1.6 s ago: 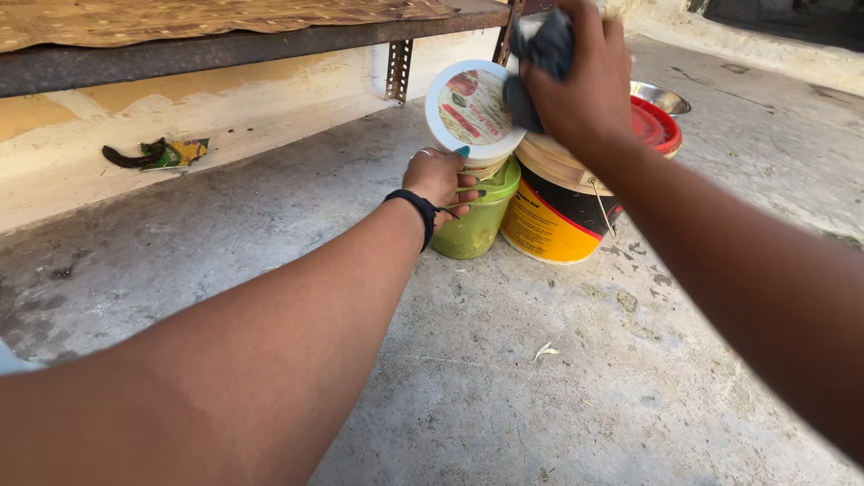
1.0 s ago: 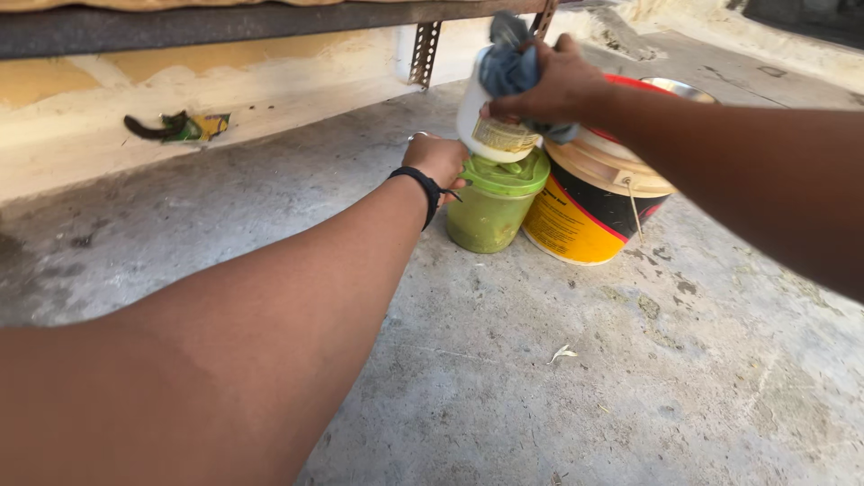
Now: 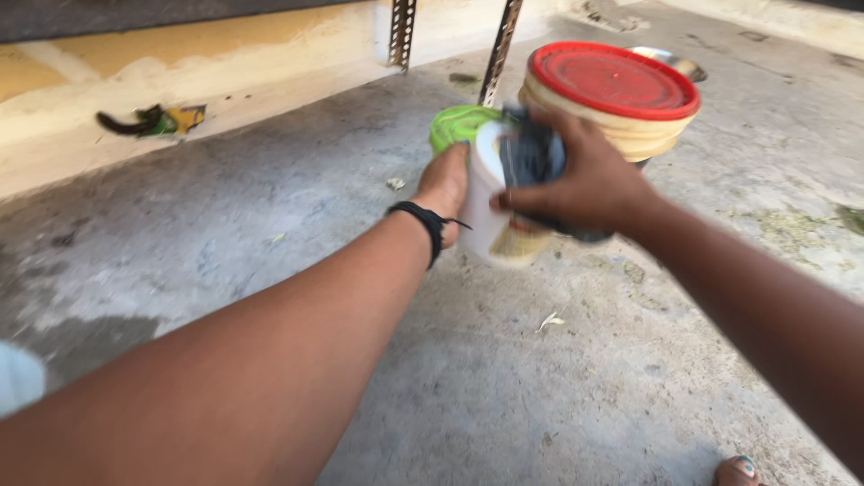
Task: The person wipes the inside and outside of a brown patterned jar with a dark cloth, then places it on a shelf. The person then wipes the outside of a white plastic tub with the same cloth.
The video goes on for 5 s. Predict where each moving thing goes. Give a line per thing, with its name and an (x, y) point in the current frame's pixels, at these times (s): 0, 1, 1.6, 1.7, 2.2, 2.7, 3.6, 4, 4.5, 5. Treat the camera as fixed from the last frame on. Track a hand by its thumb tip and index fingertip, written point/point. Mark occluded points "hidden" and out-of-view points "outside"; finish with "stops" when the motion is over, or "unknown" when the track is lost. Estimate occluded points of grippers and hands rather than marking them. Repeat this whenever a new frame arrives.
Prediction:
white plastic tub: (506, 200) (512, 284) (514, 287) (513, 286) (515, 283) (514, 281) (505, 296) stops
dark blue-grey cloth: (539, 165) (516, 239) (515, 237) (513, 239) (538, 240) (536, 242) (506, 243) (530, 245) (534, 249) (516, 262)
left hand: (464, 138)/(493, 152) (467, 233)/(468, 226) (473, 235)/(478, 226) (471, 237)/(476, 227) (474, 235)/(478, 227) (476, 234)/(481, 225) (474, 234)/(477, 226) (475, 234)/(480, 227) (475, 233)/(480, 228) (458, 221)/(475, 235)
right hand: (502, 213)/(543, 119) (509, 213)/(514, 201) (514, 224)/(522, 213) (511, 227)/(520, 213) (530, 221)/(539, 210) (531, 228)/(540, 217) (507, 254)/(514, 243) (525, 247)/(528, 233) (527, 241)/(525, 225) (509, 240)/(499, 226)

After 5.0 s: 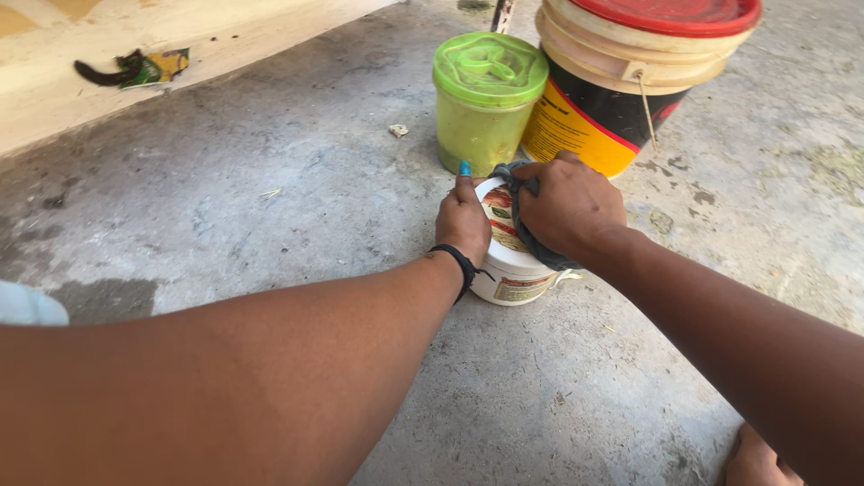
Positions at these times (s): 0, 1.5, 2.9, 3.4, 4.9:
dark blue-grey cloth: (528, 216) (559, 217) (514, 193) (519, 193) (529, 197)
left hand: (463, 171)/(483, 186) (474, 163)/(482, 188) (474, 176)/(478, 187) (475, 177)/(479, 186) (482, 184)/(480, 182)
right hand: (519, 191)/(508, 175) (544, 186)/(534, 167) (511, 202)/(512, 182) (516, 201)/(516, 181) (530, 196)/(530, 182)

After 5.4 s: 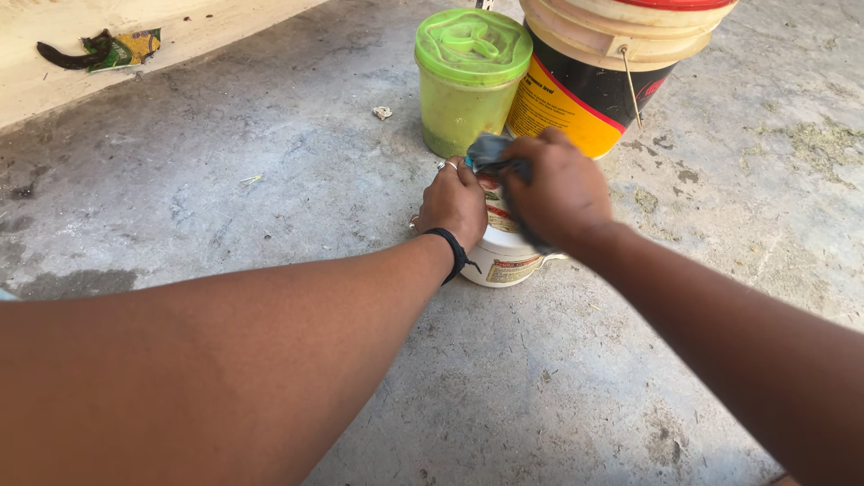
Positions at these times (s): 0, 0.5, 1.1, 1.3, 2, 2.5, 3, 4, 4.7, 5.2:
white plastic tub: (504, 231) (503, 231) (509, 225) (509, 223) (501, 235) (511, 223) (506, 234) (480, 203) (504, 217) (472, 206)
dark blue-grey cloth: (508, 177) (501, 175) (527, 179) (534, 170) (491, 168) (570, 211) (584, 253) (516, 196) (546, 190) (527, 202)
left hand: (465, 167)/(463, 163) (464, 166)/(464, 165) (464, 167)/(460, 163) (464, 166)/(461, 160) (465, 166)/(463, 162) (469, 168)/(464, 165) (535, 269)/(516, 156) (499, 138)/(497, 146) (517, 161)/(476, 139) (485, 133)/(444, 146)
right hand: (506, 174)/(510, 162) (507, 180)/(507, 166) (522, 165)/(527, 154) (529, 167)/(537, 152) (502, 189)/(502, 166) (575, 167)/(571, 174) (607, 201)/(582, 210) (480, 235)/(528, 189) (547, 169)/(560, 154) (496, 232)/(528, 184)

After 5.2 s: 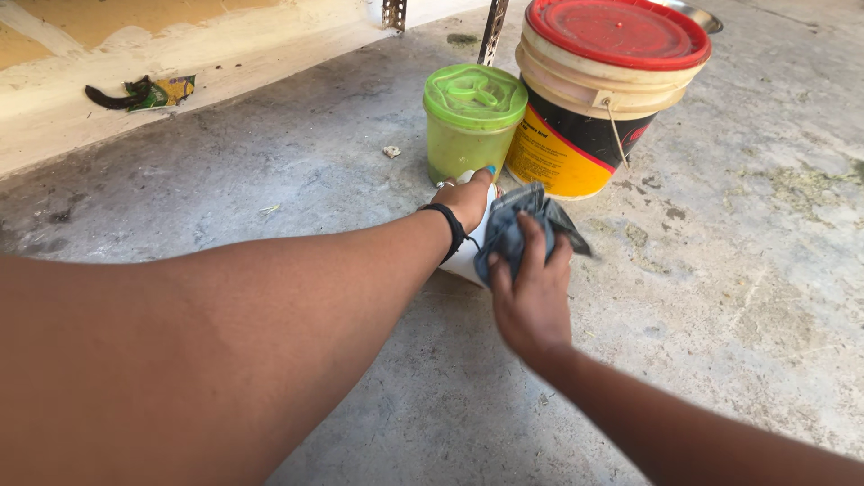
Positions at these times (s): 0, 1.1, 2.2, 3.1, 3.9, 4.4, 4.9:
white plastic tub: (475, 235) (495, 227) (555, 222) (546, 251) (555, 160) (583, 101) (641, 129)
dark blue-grey cloth: (524, 229) (513, 274) (598, 205) (613, 257) (667, 125) (678, 29) (766, 71)
left hand: (487, 169)/(450, 180) (456, 177)/(422, 204) (542, 209)/(533, 175) (550, 220)/(525, 198) (551, 78)/(563, 135) (640, 14)/(637, 33) (700, 79)/(692, 49)
right hand: (496, 256)/(525, 214) (512, 252)/(492, 258) (617, 170)/(623, 174) (607, 214)/(600, 219) (650, 73)/(636, 90) outside outside/(712, 36)

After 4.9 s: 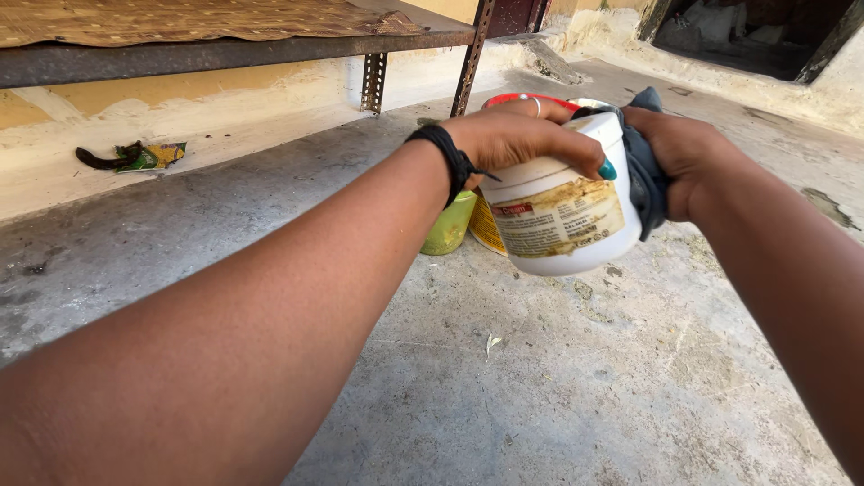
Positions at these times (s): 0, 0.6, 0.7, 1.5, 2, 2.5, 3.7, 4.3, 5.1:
white plastic tub: (560, 197) (552, 185) (555, 192) (530, 196) (536, 194) (534, 203) (511, 201) (555, 178) (467, 120)
dark blue-grey cloth: (641, 162) (629, 149) (635, 160) (595, 150) (610, 147) (606, 155) (579, 157) (609, 256) (539, 156)
left hand: (589, 167)/(589, 146) (585, 145)/(583, 149) (590, 151)/(584, 156) (562, 142)/(558, 156) (561, 141)/(559, 155) (565, 148)/(563, 164) (556, 149)/(555, 158) (561, 99)/(567, 135) (460, 34)/(488, 67)
right hand: (621, 107)/(606, 137) (611, 96)/(611, 116) (611, 106)/(610, 124) (577, 114)/(579, 115) (581, 108)/(578, 111) (577, 119)/(576, 120) (569, 116)/(565, 125) (597, 154)/(553, 177) (516, 98)/(512, 129)

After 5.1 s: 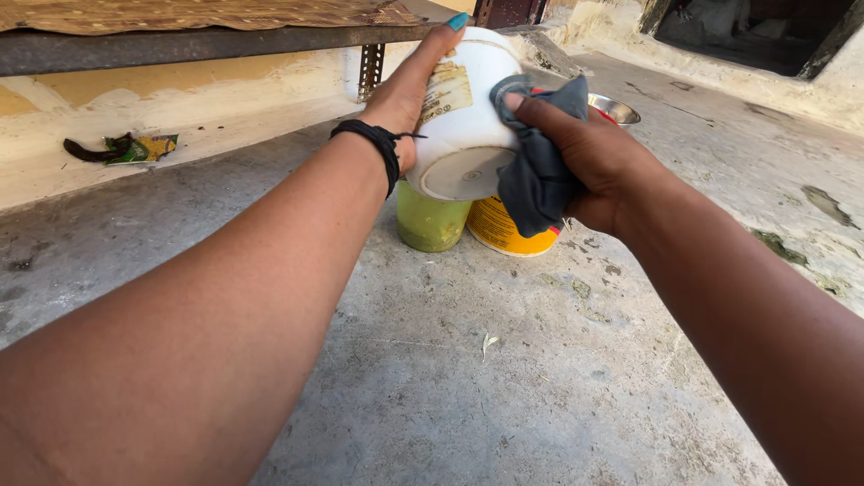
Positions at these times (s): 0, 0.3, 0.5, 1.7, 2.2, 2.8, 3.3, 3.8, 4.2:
white plastic tub: (466, 116) (513, 136) (506, 130) (487, 140) (488, 140) (480, 150) (477, 163) (463, 235) (442, 241)
dark blue-grey cloth: (540, 155) (595, 163) (591, 166) (574, 178) (574, 176) (561, 181) (543, 179) (529, 285) (499, 259)
left hand: (458, 26)/(488, 61) (500, 52)/(521, 88) (500, 36)/(527, 74) (488, 49)/(514, 81) (486, 50)/(507, 78) (486, 58)/(509, 91) (486, 75)/(480, 115) (454, 165)/(472, 188) (435, 176)/(437, 207)
right hand: (517, 95)/(512, 126) (569, 81)/(536, 137) (564, 96)/(541, 144) (547, 121)/(533, 158) (551, 116)/(535, 154) (534, 133)/(522, 164) (483, 156)/(502, 165) (509, 232)/(484, 255) (454, 249)/(479, 233)

